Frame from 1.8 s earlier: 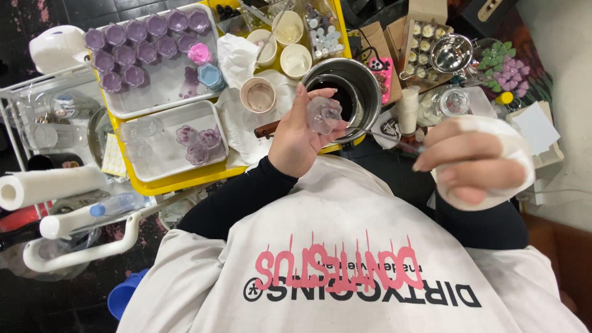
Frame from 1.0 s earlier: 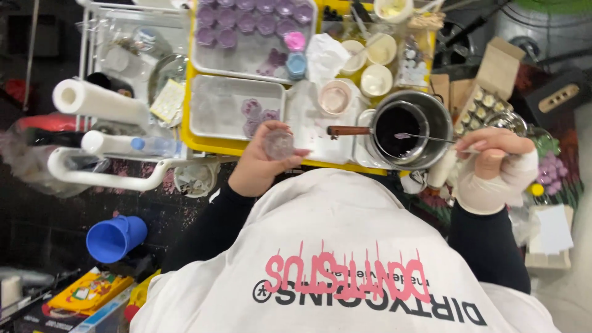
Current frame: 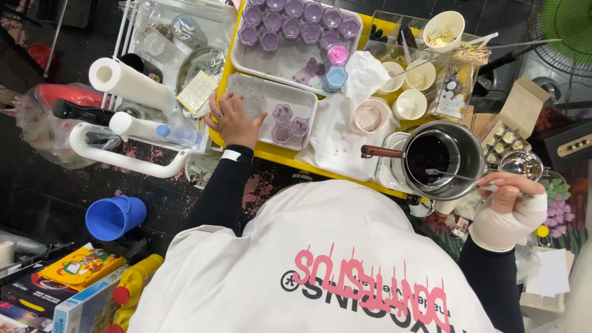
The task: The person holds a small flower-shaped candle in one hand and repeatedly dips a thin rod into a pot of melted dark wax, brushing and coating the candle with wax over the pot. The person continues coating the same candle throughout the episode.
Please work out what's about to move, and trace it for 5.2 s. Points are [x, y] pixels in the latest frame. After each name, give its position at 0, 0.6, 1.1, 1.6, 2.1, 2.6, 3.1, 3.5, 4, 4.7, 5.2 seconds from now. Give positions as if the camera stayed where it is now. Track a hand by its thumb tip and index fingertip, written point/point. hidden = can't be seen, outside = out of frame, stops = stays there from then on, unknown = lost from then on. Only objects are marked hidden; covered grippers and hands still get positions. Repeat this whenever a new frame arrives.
thin metal spatula with white handle: [472, 181] [477, 183] [485, 185] [438, 185] [459, 193] [469, 193] [471, 193] [459, 189] [486, 183] [479, 187] [464, 182]
clear flower-shaped mold: [250, 108] hidden hidden [269, 116] stops
purple wax-coated flower-shaped mold: [282, 113] [282, 113] [277, 104] [344, 119] [384, 148] [403, 155] [403, 154] [401, 157] [401, 161] [379, 156] [377, 168]
left hand: [266, 114]/[240, 97] [263, 116]/[290, 104] [278, 113]/[286, 93] [341, 136]/[337, 83] [367, 141]/[392, 134] [386, 137]/[415, 139] [387, 139]/[413, 142] [380, 137]/[404, 146] [385, 132]/[412, 144] [358, 125]/[391, 143] [367, 135]/[395, 146]
right hand: [507, 189]/[500, 191] [516, 193]/[506, 193] [526, 201]/[510, 194] [441, 200]/[438, 195] [455, 205]/[454, 198] [463, 211]/[460, 204] [458, 213]/[459, 205] [434, 216]/[439, 204] [511, 202]/[492, 196] [525, 199]/[516, 191] [501, 175]/[497, 163]

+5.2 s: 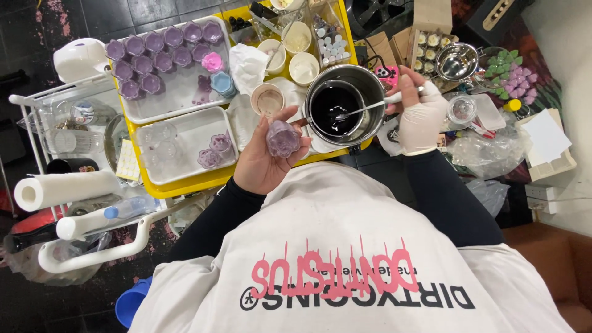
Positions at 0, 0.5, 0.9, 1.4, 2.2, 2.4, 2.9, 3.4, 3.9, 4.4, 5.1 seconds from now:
thin metal spatula with white handle: [381, 103] [379, 92] [374, 102] [387, 103] [386, 101] [380, 102] [399, 96] [407, 94] [388, 87] [378, 113] [403, 96]
purple wax-coated flower-shaped mold: [283, 140] [277, 145] [276, 147] [275, 149] [278, 148] [278, 147] [277, 147] [280, 145] [295, 113] [289, 117] [294, 118]
left hand: [261, 116]/[294, 110] [255, 123]/[286, 115] [256, 127]/[286, 119] [254, 128]/[284, 121] [258, 126]/[288, 119] [259, 127]/[287, 118] [258, 126]/[287, 118] [260, 124]/[288, 116] [271, 99]/[291, 94] [264, 103]/[285, 98] [275, 105]/[287, 95]
right hand: [405, 78]/[399, 68] [421, 78]/[413, 70] [400, 103]/[405, 95] [417, 104]/[423, 102] [423, 96]/[422, 89] [408, 82]/[406, 67] [434, 70]/[434, 53] [443, 68]/[443, 51] [430, 64]/[422, 55] [392, 128]/[389, 122] [441, 89]/[441, 80]

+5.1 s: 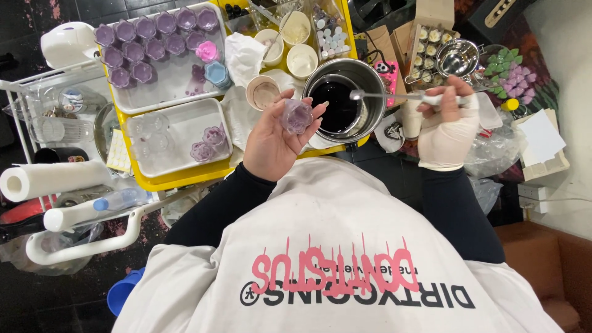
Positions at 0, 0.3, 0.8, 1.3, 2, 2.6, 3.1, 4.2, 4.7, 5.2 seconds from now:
thin metal spatula with white handle: [409, 97] [423, 112] [381, 146] [393, 132] [371, 139] [377, 140] [404, 118] [396, 116] [411, 106] [429, 120]
purple wax-coated flower-shaped mold: [297, 117] [309, 109] [332, 110] [337, 118] [340, 114] [333, 109] [283, 99] [286, 114] [292, 113] [327, 110]
left hand: [278, 103]/[291, 93] [292, 95]/[304, 90] [315, 92]/[331, 83] [323, 101]/[332, 89] [325, 99]/[331, 96] [305, 91]/[328, 90] [249, 85]/[274, 82] [256, 99]/[276, 95] [272, 100]/[284, 93] [307, 95]/[322, 85]
right hand: [449, 92]/[449, 82] [492, 110]/[482, 107] [394, 178]/[397, 167] [430, 145]/[422, 131] [380, 141]/[382, 146] [413, 170]/[400, 155] [462, 128]/[441, 124] [422, 118]/[423, 107] [456, 97]/[445, 90] [520, 113]/[479, 127]

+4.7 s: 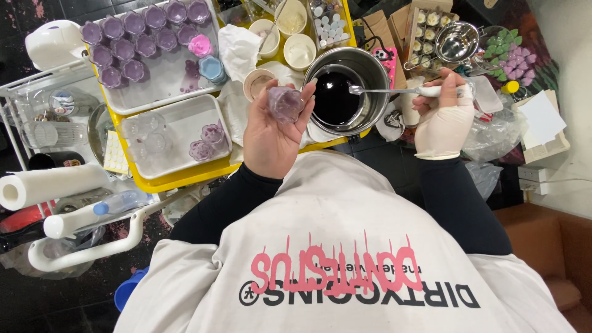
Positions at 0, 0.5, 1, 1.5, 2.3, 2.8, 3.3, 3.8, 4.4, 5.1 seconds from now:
thin metal spatula with white handle: [409, 91] [428, 105] [386, 122] [351, 130] [349, 134] [373, 119] [367, 125] [352, 129] [368, 123] [353, 135]
purple wax-coated flower-shaped mold: [285, 104] [321, 98] [326, 106] [326, 98] [322, 95] [322, 91] [320, 97] [327, 102] [322, 101] [320, 95]
left hand: [263, 91]/[275, 83] [299, 84]/[314, 72] [305, 82]/[320, 86] [300, 76]/[317, 82] [295, 77]/[315, 72] [295, 79]/[310, 70] [294, 81]/[313, 71] [306, 86]/[322, 85] [289, 84]/[321, 82] [295, 82]/[314, 74]
right hand: [455, 79]/[444, 72] [523, 92]/[480, 109] [415, 110]/[407, 120] [362, 167]/[372, 143] [364, 193]/[360, 160] [418, 138]/[395, 122] [400, 153]/[393, 145] [353, 158]/[365, 155] [423, 138]/[396, 132] [352, 202]/[364, 170]

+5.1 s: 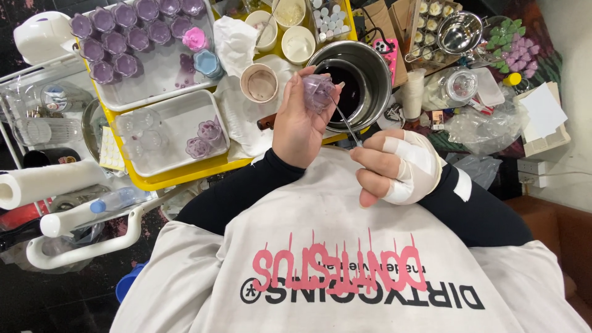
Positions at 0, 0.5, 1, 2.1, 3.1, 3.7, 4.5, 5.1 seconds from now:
thin metal spatula with white handle: [352, 134] [347, 132] [348, 128] [356, 121] [363, 114] [379, 107] [384, 106] [371, 108]
purple wax-coated flower-shaped mold: [317, 93] [319, 91] [323, 95] [319, 95] [333, 77] [333, 80] [345, 86] [318, 78]
left hand: [292, 79]/[312, 70] [293, 80]/[311, 70] [297, 83]/[314, 73] [301, 78]/[314, 69] [336, 67]/[338, 55] [317, 54]/[339, 57] [349, 68]/[351, 72] [293, 46]/[320, 57]
right hand: [350, 202]/[362, 170] [338, 197]/[355, 174] [337, 186]/[353, 169] [376, 190]/[372, 157] [377, 166]/[380, 147] [407, 150]/[394, 134] [427, 136]/[409, 129] [395, 128]/[389, 130]

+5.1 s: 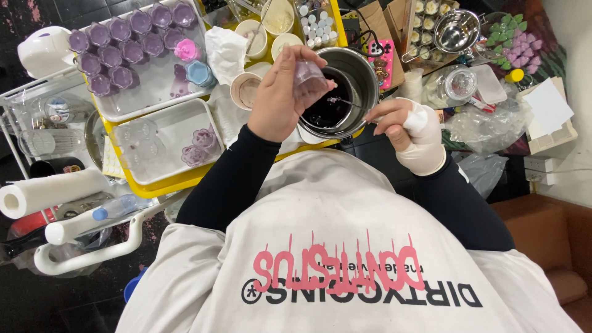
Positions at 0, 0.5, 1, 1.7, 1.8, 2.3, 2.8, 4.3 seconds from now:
thin metal spatula with white handle: [363, 109] [352, 112] [353, 111] [382, 93] [389, 90] [386, 95] [397, 97] [381, 108]
purple wax-coated flower-shaped mold: [310, 81] [290, 103] [291, 103] [291, 127] [294, 132] [283, 134] [287, 131] [283, 124]
left hand: [285, 50]/[311, 61] [266, 76]/[298, 74] [261, 89]/[301, 88] [273, 95]/[304, 117] [277, 99]/[303, 118] [259, 105]/[287, 119] [273, 113]/[292, 119] [253, 107]/[286, 102]
right hand: [386, 129]/[381, 131] [356, 123]/[356, 121] [359, 126]/[362, 127] [404, 98]/[392, 101] [422, 89]/[404, 95] [430, 93]/[412, 108] [436, 77]/[425, 79] [405, 125]/[399, 116]

